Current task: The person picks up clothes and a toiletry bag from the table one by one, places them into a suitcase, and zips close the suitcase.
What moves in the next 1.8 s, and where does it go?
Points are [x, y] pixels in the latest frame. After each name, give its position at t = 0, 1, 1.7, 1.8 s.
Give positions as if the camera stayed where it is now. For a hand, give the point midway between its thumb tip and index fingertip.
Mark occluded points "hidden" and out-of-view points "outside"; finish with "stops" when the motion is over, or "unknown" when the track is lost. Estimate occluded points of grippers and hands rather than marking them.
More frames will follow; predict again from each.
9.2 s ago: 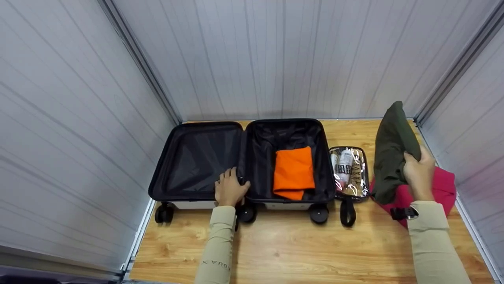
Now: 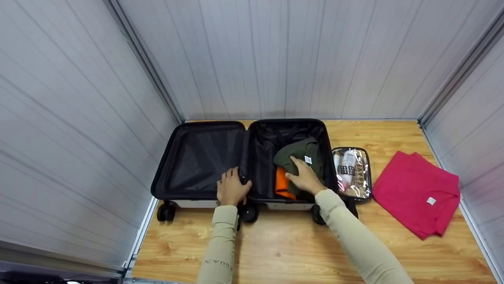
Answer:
right hand: [286, 163] [283, 177] [301, 169] [309, 165]

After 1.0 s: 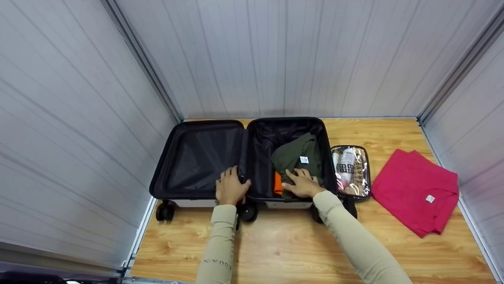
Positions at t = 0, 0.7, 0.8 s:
right hand: [282, 175] [300, 168] [308, 164]

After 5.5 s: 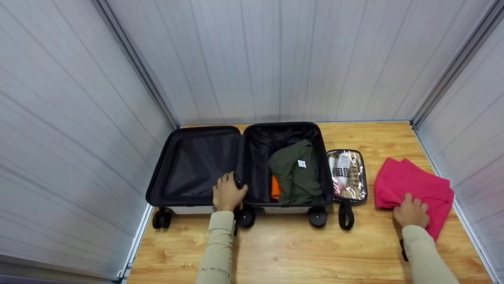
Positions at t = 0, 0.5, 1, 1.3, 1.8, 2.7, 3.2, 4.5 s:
right hand: [399, 204] [399, 198] [398, 199] [398, 199] [400, 198] [403, 200] [405, 197] [411, 186]

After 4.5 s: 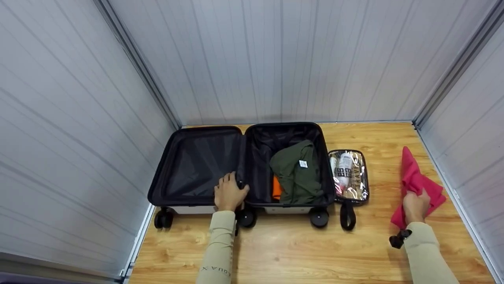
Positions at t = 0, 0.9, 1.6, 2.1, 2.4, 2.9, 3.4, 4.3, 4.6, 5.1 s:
pink folded shirt: [416, 186] [410, 175] [405, 168] [403, 164] [402, 163] [399, 161] [398, 159] [393, 155] [390, 153] [388, 151]
right hand: [414, 187] [406, 179] [401, 173] [402, 169] [400, 167] [399, 164] [398, 162] [395, 159] [392, 157] [389, 155]

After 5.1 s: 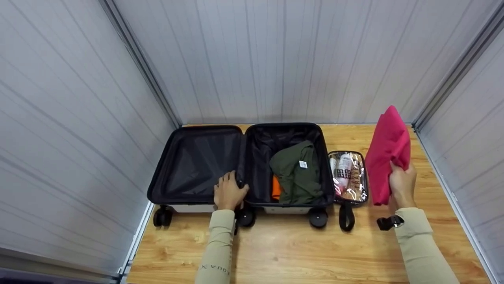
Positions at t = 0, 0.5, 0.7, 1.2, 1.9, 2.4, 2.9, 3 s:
pink folded shirt: [387, 152] [384, 150] [383, 149] [380, 148] [376, 147] [373, 145] stops
right hand: [389, 157] [387, 154] [386, 153] [381, 153] [378, 152] [376, 150] stops

